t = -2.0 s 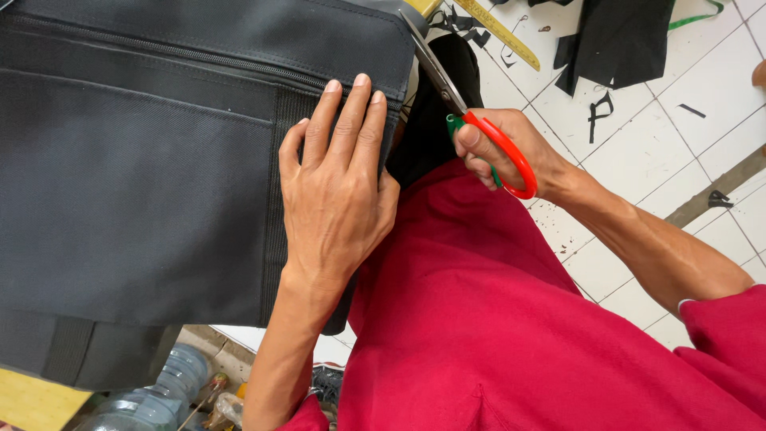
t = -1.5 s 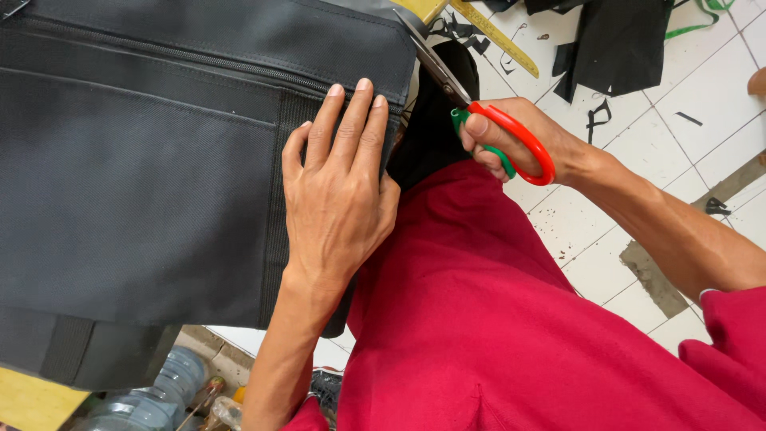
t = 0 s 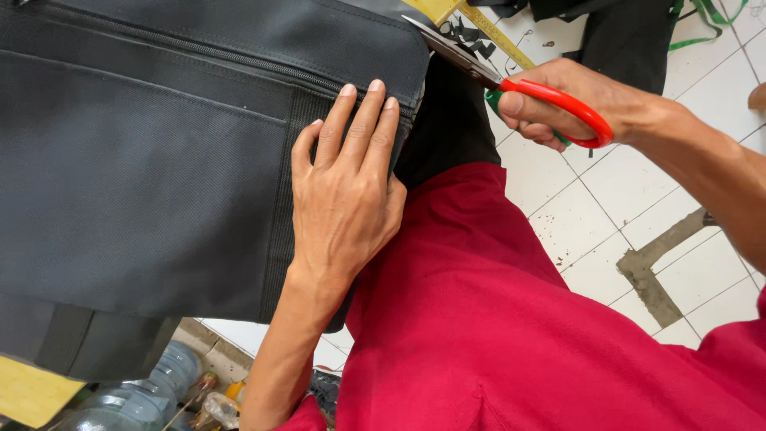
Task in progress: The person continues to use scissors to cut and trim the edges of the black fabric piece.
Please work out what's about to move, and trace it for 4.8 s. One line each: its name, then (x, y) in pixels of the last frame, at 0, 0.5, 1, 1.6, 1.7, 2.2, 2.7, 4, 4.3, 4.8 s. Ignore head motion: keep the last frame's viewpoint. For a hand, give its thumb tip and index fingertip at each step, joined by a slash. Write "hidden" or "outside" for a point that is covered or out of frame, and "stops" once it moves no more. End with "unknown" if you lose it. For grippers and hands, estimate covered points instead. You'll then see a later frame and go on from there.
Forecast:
scissors with red and green handles: (506, 85) (515, 71) (517, 73) (446, 143) (439, 144) (435, 143) (435, 142) (489, 225) (480, 204) (479, 201)
black fabric panel with zipper: (162, 158) (158, 162) (158, 162) (159, 160) (157, 162) (157, 165) (158, 165) (210, 242) (221, 245) (236, 249)
left hand: (383, 180)/(395, 109) (382, 180)/(393, 110) (382, 180)/(393, 110) (386, 180)/(395, 109) (389, 180)/(395, 110) (389, 180)/(395, 110) (387, 180)/(393, 110) (361, 257)/(378, 224) stops
right hand: (497, 111)/(528, 140) (508, 99)/(544, 123) (509, 109)/(549, 126) (440, 165)/(423, 182) (434, 166)/(419, 183) (427, 165)/(415, 183) (430, 162)/(414, 180) (496, 248)/(489, 259) (484, 231)/(480, 238) (476, 227)/(482, 230)

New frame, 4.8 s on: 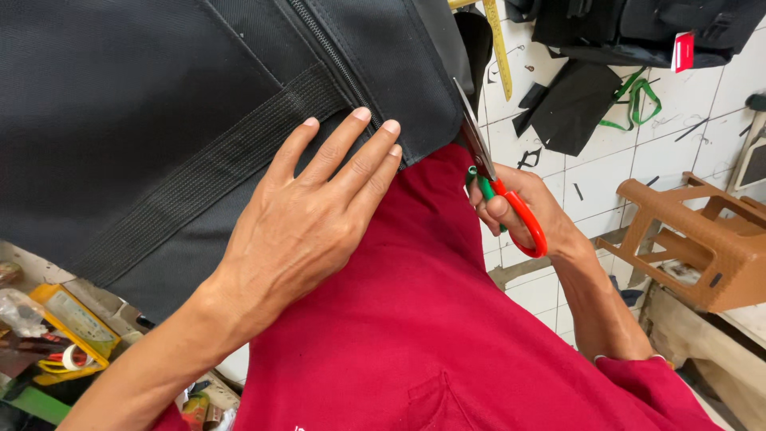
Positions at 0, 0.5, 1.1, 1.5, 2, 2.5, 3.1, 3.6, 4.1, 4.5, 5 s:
scissors with red and green handles: (496, 182) (498, 183) (493, 169) (492, 172) (489, 175) (488, 170) (484, 169) (480, 169) (485, 175) (480, 166) (475, 167)
black fabric panel with zipper: (191, 108) (203, 120) (203, 126) (196, 131) (186, 136) (184, 135) (179, 137) (179, 139) (170, 127) (165, 126) (162, 128)
left hand: (368, 190)/(396, 160) (366, 192)/(396, 162) (361, 193)/(393, 163) (362, 194)/(391, 166) (385, 188)/(402, 165) (382, 185)/(400, 167) (381, 186)/(400, 169) (379, 188)/(398, 172) (375, 198)/(400, 180) stops
right hand: (490, 208)/(476, 212) (490, 210)/(481, 213) (485, 198)/(479, 204) (484, 201)/(480, 204) (486, 202)/(477, 210) (481, 197)/(477, 203) (475, 197)/(473, 200) (468, 196)/(480, 206) (484, 204)/(469, 211) (472, 198)/(467, 202) (460, 193)/(469, 201)

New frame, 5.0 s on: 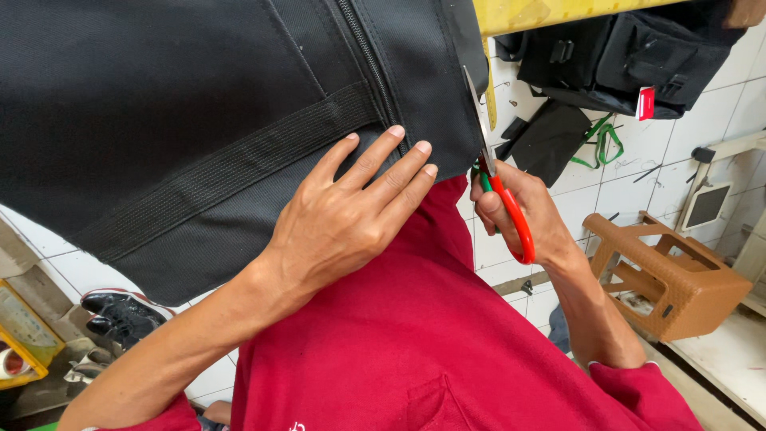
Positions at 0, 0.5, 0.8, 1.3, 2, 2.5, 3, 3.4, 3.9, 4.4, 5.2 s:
scissors with red and green handles: (493, 177) (491, 171) (490, 170) (486, 173) (483, 171) (479, 165) (484, 167) (474, 156) (469, 144) (462, 138) (456, 124)
black fabric panel with zipper: (215, 108) (216, 109) (217, 117) (219, 125) (217, 128) (212, 129) (207, 126) (198, 121) (192, 119) (188, 117) (175, 112)
left hand: (407, 194)/(430, 180) (406, 194)/(427, 180) (404, 195)/(425, 184) (404, 204)/(422, 192) (403, 211)/(420, 197) (396, 215)/(417, 204) (387, 224)/(415, 215) (387, 224)/(414, 216) (380, 228)/(410, 223) (369, 233)/(404, 233) (355, 235)/(394, 244)
right hand: (481, 199)/(482, 209) (477, 193)/(487, 212) (478, 193)/(477, 205) (475, 197)/(475, 207) (465, 190)/(480, 209) (468, 190)/(475, 208) (464, 191)/(474, 210) (457, 176)/(465, 200) (452, 166)/(451, 189) (449, 159)/(441, 176) (442, 141)/(448, 173)

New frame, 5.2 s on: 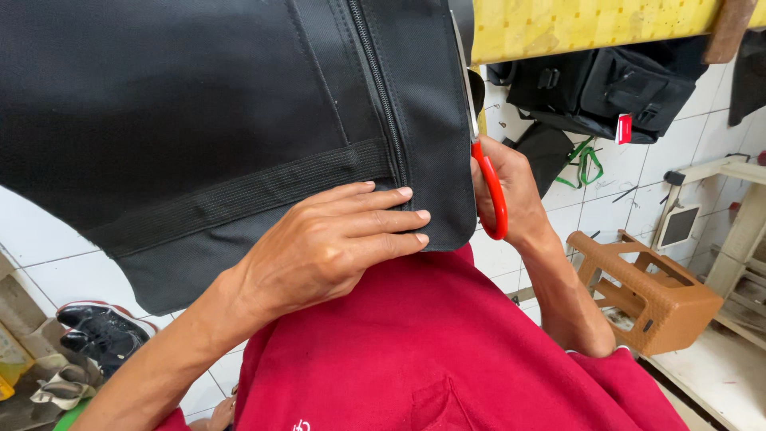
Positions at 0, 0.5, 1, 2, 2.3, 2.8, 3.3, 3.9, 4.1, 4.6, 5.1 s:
scissors with red and green handles: (475, 141) (472, 130) (467, 117) (459, 102) (454, 100) (449, 104) (446, 101) (443, 98) (443, 91) (440, 99) (436, 99)
black fabric panel with zipper: (227, 120) (221, 114) (210, 94) (166, 62) (168, 63) (183, 72) (174, 77) (175, 82) (174, 81) (174, 85) (184, 90)
left hand: (384, 240)/(421, 248) (374, 244)/(410, 257) (361, 239)/(400, 262) (353, 248)/(394, 265) (349, 258)/(392, 275) (333, 269)/(383, 286) (329, 278)/(375, 294) (324, 279)/(369, 297) (317, 284)/(367, 298) (311, 291)/(359, 303) (308, 294)/(358, 306)
right hand: (463, 156)/(465, 186) (454, 150)/(454, 174) (453, 135)/(467, 169) (452, 122)/(469, 157) (442, 119)/(462, 154) (435, 122)/(449, 157) (429, 120)/(446, 155) (424, 117)/(436, 152) (428, 111)/(443, 147) (421, 114)/(440, 152) (422, 115)/(429, 147)

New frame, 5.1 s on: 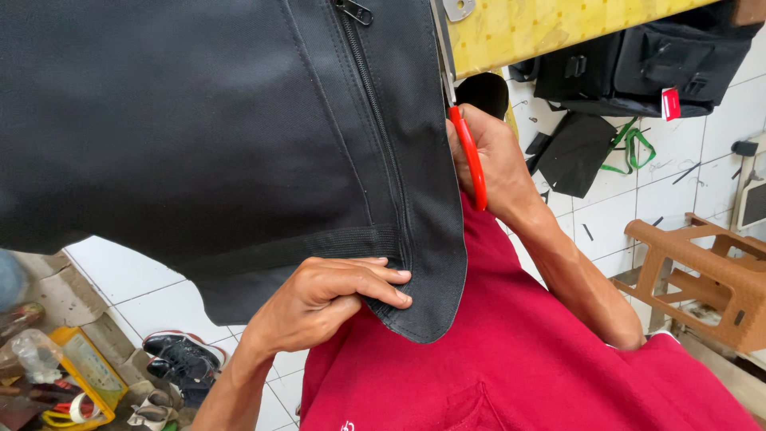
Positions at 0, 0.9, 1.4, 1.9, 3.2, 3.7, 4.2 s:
scissors with red and green handles: (454, 109) (450, 107) (450, 108) (449, 102) (452, 100) (460, 135) (459, 136)
black fabric panel with zipper: (239, 136) (238, 143) (235, 146) (237, 146) (245, 157) (257, 163) (226, 146)
left hand: (358, 300)/(404, 307) (353, 315)/(400, 324) (355, 326)/(401, 336) (357, 332)/(400, 342) (361, 348)/(405, 351) (384, 364)/(430, 366) (379, 148)/(391, 105)
right hand: (443, 125)/(454, 153) (437, 120)/(460, 153) (436, 124)/(455, 157) (435, 119)/(447, 152) (438, 115)/(456, 152) (431, 168)/(480, 173) (432, 170)/(475, 176)

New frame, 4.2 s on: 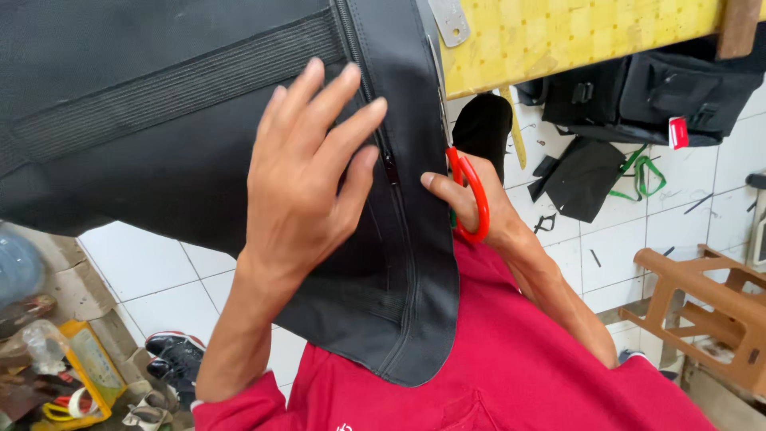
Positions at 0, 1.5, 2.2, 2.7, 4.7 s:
scissors with red and green handles: (451, 150) (453, 126) (456, 120) (455, 151) (454, 139)
black fabric panel with zipper: (233, 150) (237, 88) (234, 95) (251, 114) (246, 116)
left hand: (369, 156)/(380, 117) (371, 77)/(374, 34) (371, 82)/(375, 38) (376, 111)/(384, 72) outside
right hand: (425, 181)/(464, 188) (442, 145)/(443, 174) (440, 137)/(448, 168) (442, 167)/(446, 192) (437, 161)/(449, 179)

